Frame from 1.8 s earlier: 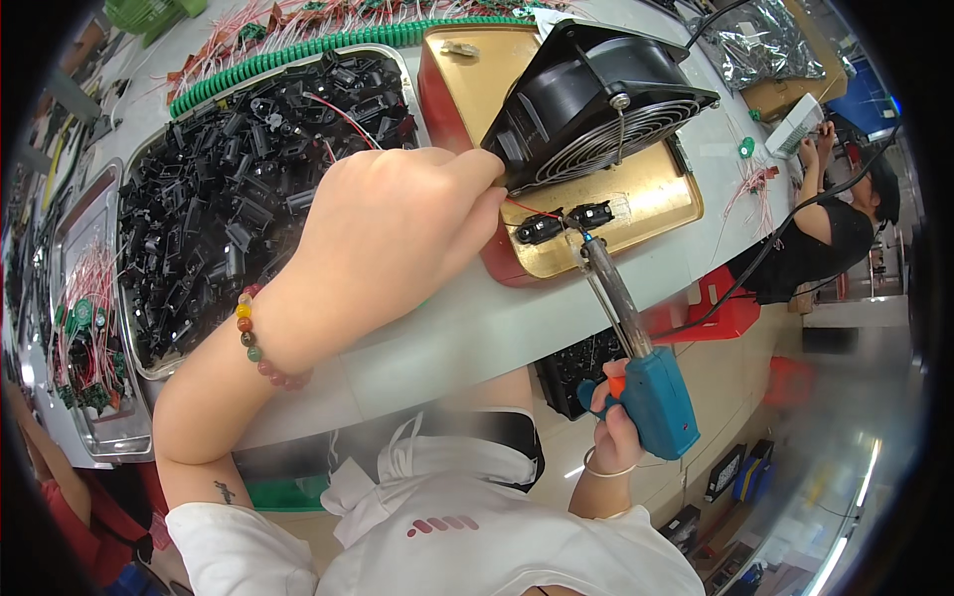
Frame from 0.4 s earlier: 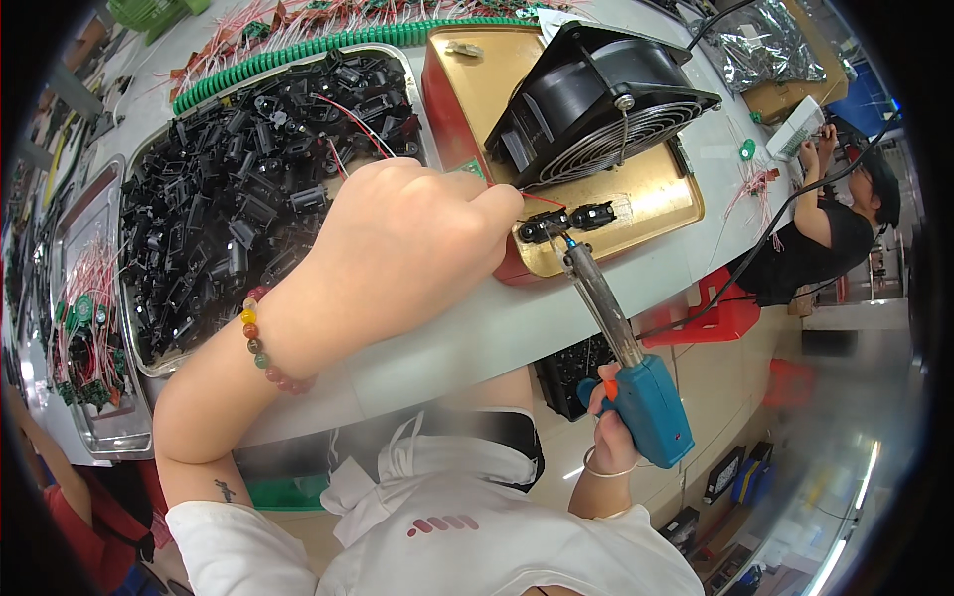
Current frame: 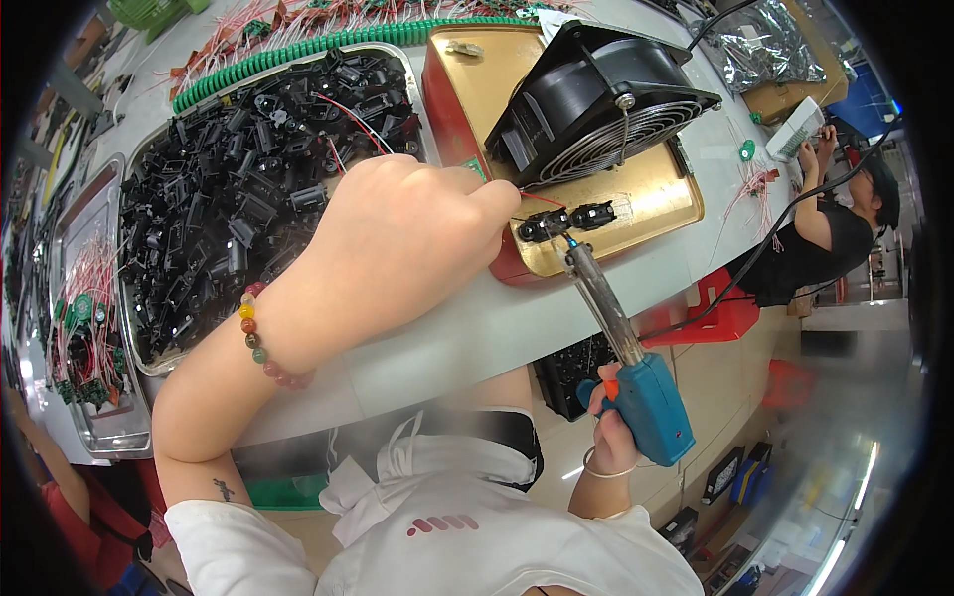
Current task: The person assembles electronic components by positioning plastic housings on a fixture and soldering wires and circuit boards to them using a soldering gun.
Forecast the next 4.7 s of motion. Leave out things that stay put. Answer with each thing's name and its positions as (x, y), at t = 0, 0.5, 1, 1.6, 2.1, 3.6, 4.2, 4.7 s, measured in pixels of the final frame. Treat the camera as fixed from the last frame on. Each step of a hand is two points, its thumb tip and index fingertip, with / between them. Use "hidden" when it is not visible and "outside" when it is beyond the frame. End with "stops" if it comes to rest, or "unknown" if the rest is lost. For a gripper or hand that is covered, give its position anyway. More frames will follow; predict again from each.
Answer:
blue soldering gun: (641, 378) (661, 377) (652, 373) (650, 372) (656, 377) (654, 374) (658, 378) (641, 392)
green circuit board with wires: (473, 170) (478, 170) (484, 171) (484, 167) (481, 164) (482, 165) (489, 168) (504, 189)
left hand: (480, 220)/(480, 214) (496, 226)/(501, 213) (491, 228)/(519, 202) (490, 226)/(517, 200) (490, 223)/(515, 198) (493, 224)/(509, 203) (495, 224)/(508, 208) (497, 216)/(480, 188)
right hand: (603, 382)/(611, 375) (627, 418)/(637, 362) (614, 412)/(624, 360) (613, 409)/(623, 359) (619, 419)/(628, 363) (617, 415)/(626, 361) (620, 419)/(630, 365) (600, 425)/(618, 380)

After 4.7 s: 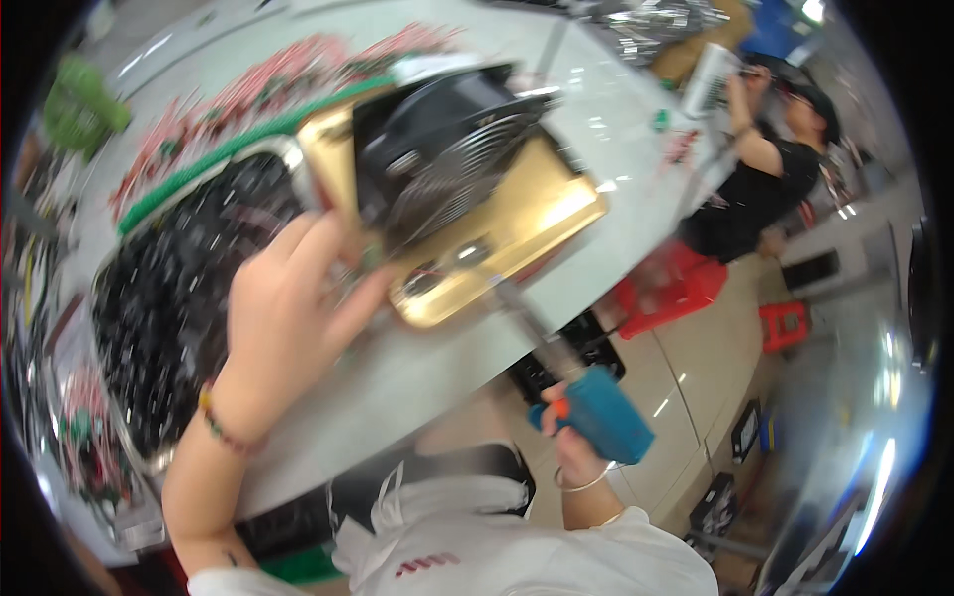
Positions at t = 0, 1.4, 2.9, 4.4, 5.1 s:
blue soldering gun: (586, 392) (546, 388) (589, 383) stops
green circuit board with wires: (370, 258) (332, 290) (352, 245) stops
left hand: (373, 282)/(346, 265) (351, 292)/(359, 287) (373, 288)/(373, 281) stops
right hand: (552, 434)/(561, 387) (530, 422)/(536, 388) (554, 406)/(556, 387) (566, 421)/(560, 366) (541, 395)/(554, 389)

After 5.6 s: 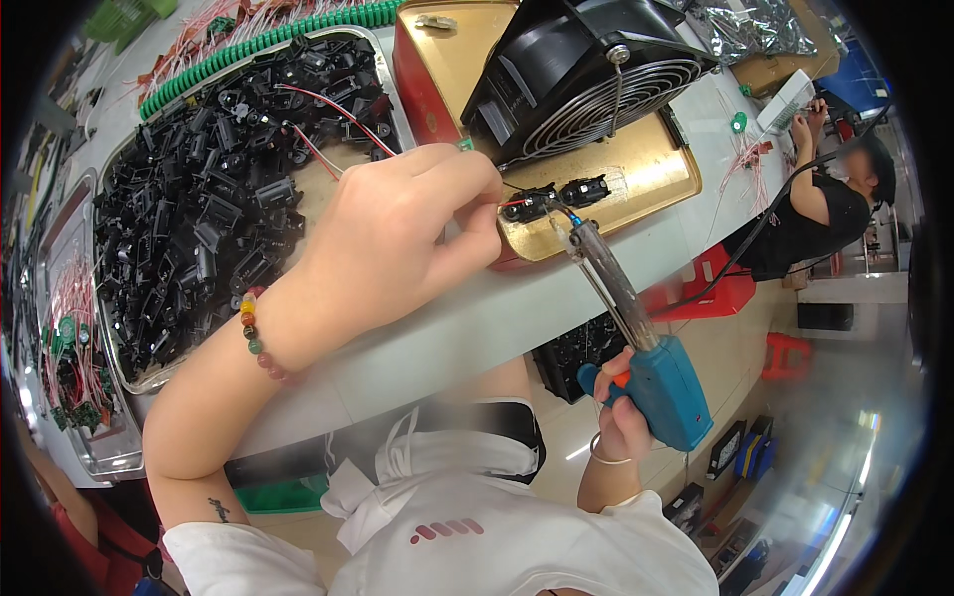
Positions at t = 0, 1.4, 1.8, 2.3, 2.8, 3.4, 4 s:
blue soldering gun: (656, 362) (703, 356) (683, 324) (675, 339) (623, 357) (501, 381) (517, 308)
black plastic housing: (529, 204) (296, 185) hidden hidden hidden hidden hidden
green circuit board with wires: (465, 145) (223, 68) (28, 318) hidden hidden hidden hidden
thin silver solder wire: hidden (696, 465) hidden hidden hidden (665, 317) (620, 282)
left hand: (476, 213)/(480, 202) (188, 140)/(220, 93) (19, 338)/(18, 326) (52, 403)/(44, 403) (585, 455)/(593, 384) (538, 450)/(541, 401) (531, 403)/(532, 347)
right hand: (614, 371)/(623, 354) (666, 390)/(673, 335) (654, 356)/(655, 303) (646, 384)/(641, 325) (661, 487)/(646, 331) (806, 283)/(798, 283) (710, 109)/(712, 108)

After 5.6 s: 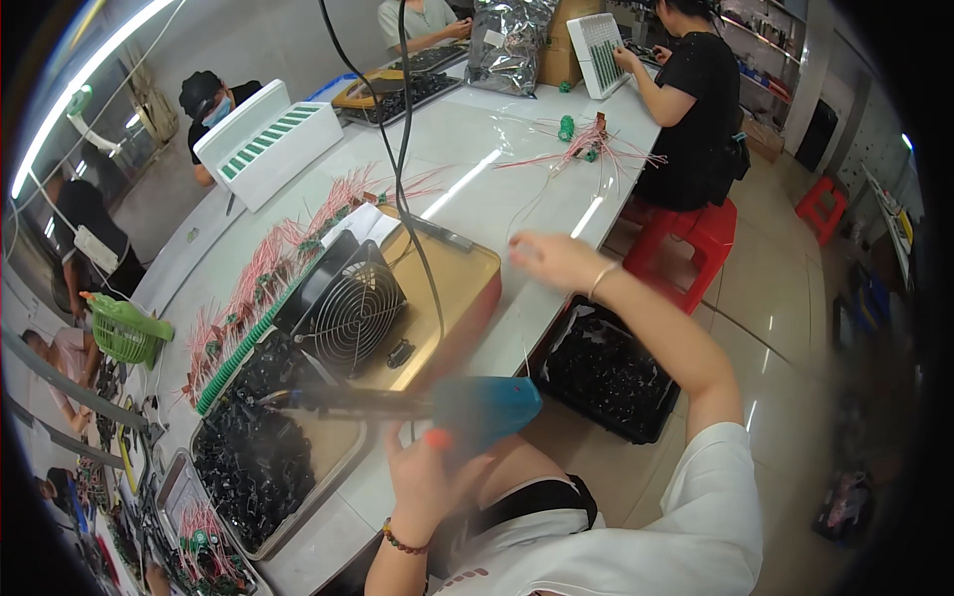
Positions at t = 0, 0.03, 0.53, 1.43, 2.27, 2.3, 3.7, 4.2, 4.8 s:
blue soldering gun: (452, 405) (451, 406) (426, 431) (568, 341) (576, 366) (576, 364) (569, 344) (548, 377) (553, 335)
thin silver solder wire: (519, 325) (518, 329) (518, 345) (582, 308) (582, 308) (582, 308) (582, 308) (582, 308) hidden
black plastic housing: hidden hidden hidden hidden (297, 443) (298, 443) (338, 408) (339, 419) (334, 421)
left hand: (491, 455)/(456, 427) (490, 456)/(455, 428) (485, 473)/(453, 445) (544, 431)/(525, 399) (306, 452)/(294, 437) (310, 445)/(297, 427) (338, 419)/(330, 411) (338, 433)/(334, 424) (389, 495)/(367, 476)
right hand: (514, 258)/(518, 249) (515, 269)/(518, 256) (504, 254)/(498, 247) (534, 424)/(497, 382) (551, 413)/(548, 380) (552, 411)/(549, 378) (563, 408)/(549, 374) (544, 435)/(528, 401) (551, 411)/(543, 371)

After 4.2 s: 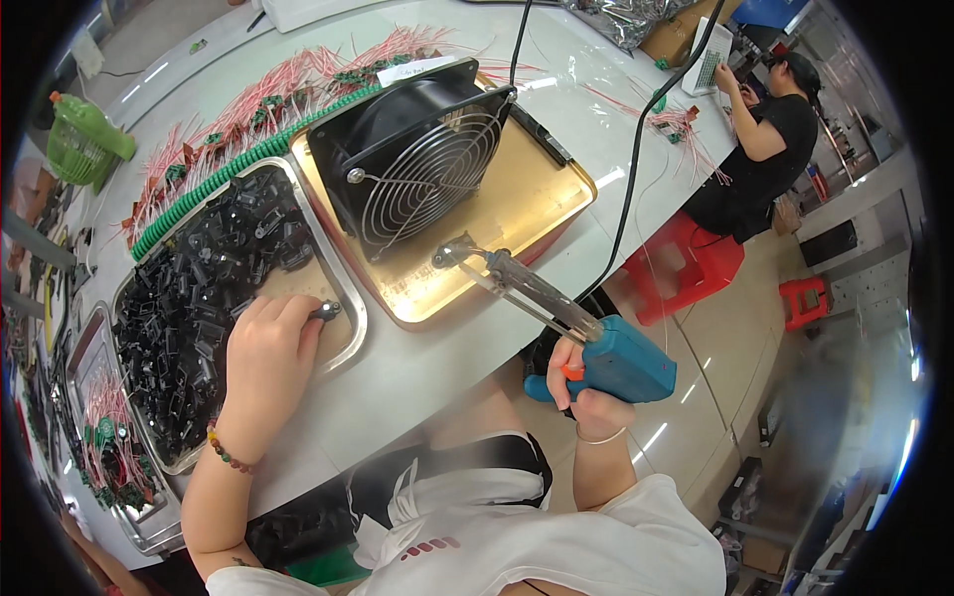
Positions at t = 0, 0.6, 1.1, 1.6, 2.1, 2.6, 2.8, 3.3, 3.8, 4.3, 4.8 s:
blue soldering gun: (605, 341) (641, 302) (658, 330) (661, 326) (664, 329) (656, 322) (650, 326) (654, 330) (650, 331) stops
green circuit board with wires: hidden hidden (126, 234) (126, 234) (136, 229) (101, 224) (246, 409) (410, 361) (395, 387) (367, 343) (370, 353)
left hand: (314, 327)/(312, 314) (536, 508)/(524, 486) (538, 588)/(600, 573) (256, 384)/(252, 369) (141, 249)/(146, 251) (90, 222)/(94, 236) (265, 408)/(251, 406) (403, 402)/(412, 384) (404, 393)/(385, 378) (387, 354)/(359, 350) (362, 360)/(382, 336)
right hand: (580, 403)/(572, 359) (605, 381)/(603, 333) (627, 382)/(623, 340) (634, 381)/(624, 339) (637, 379)/(630, 340) (632, 379)/(622, 338) (625, 379)/(618, 340) (628, 387)/(621, 347) (625, 387)/(616, 350) stops

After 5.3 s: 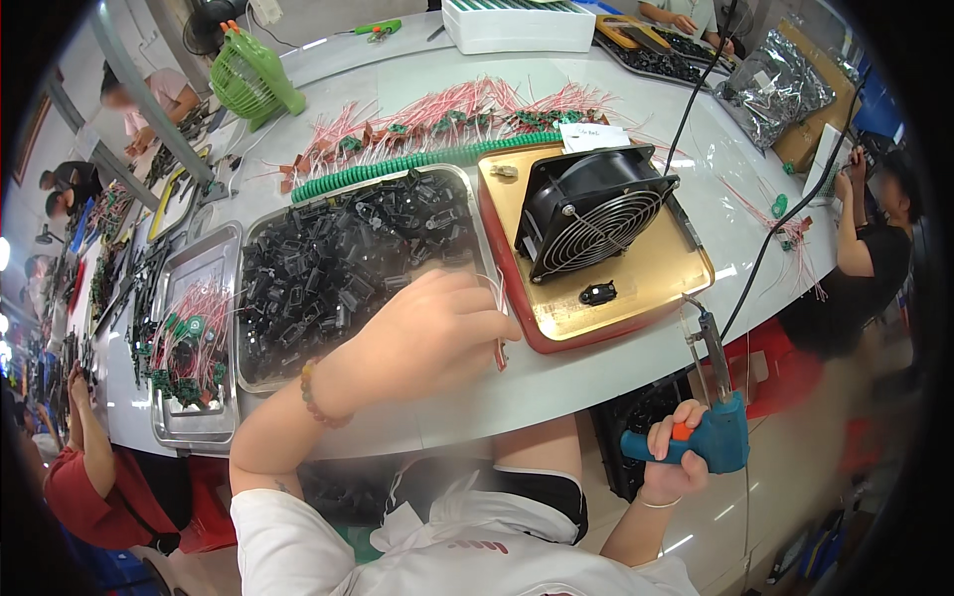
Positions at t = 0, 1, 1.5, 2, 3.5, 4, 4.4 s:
green circuit board with wires: (499, 352) (509, 326) (537, 363) hidden (413, 389) (451, 378) (454, 374)
left hand: (485, 348)/(514, 337) (515, 360)/(491, 281) (500, 427)/(529, 410) (490, 398)/(499, 392) (489, 409)/(488, 404) (475, 425)/(486, 419) (495, 436)/(499, 415)

